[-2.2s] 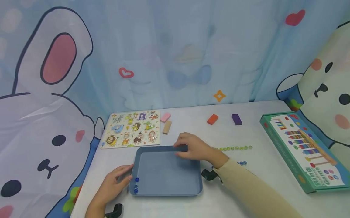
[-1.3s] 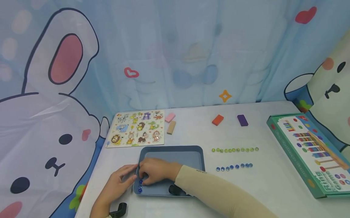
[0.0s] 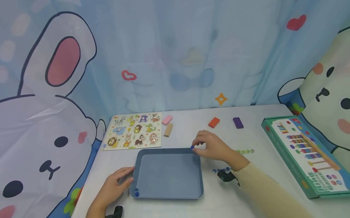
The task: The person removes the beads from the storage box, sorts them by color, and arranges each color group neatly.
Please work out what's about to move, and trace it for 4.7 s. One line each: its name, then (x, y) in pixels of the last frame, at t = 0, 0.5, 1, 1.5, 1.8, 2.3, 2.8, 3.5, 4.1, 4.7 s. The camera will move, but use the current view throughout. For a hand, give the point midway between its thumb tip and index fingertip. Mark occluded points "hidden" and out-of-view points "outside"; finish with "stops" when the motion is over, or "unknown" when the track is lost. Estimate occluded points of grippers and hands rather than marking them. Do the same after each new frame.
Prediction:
dark blue glass bead: (192, 147) (230, 146) (251, 160) (252, 165) stops
blue glass bead: (137, 190) (137, 190) (137, 190) (137, 190) (137, 190) (137, 190) (137, 190) (137, 190) (146, 170) (178, 148)
right hand: (198, 149) (236, 148) (257, 162) (257, 166) (255, 158) (193, 147) (154, 167) (144, 188) (150, 170) (183, 150)

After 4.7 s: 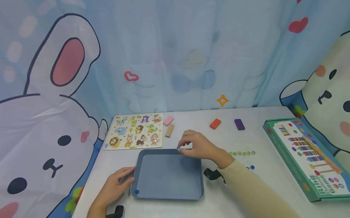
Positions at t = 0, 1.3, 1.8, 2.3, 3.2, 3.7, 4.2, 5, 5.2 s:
blue glass bead: (178, 148) (257, 165) stops
dark blue glass bead: (137, 192) (137, 192) (137, 192) (137, 192) (137, 192) (137, 190) (144, 180) (156, 162) (176, 152)
right hand: (184, 150) (263, 167) (257, 154) (182, 156) (147, 195) (144, 190) (145, 191) (162, 165) (182, 154)

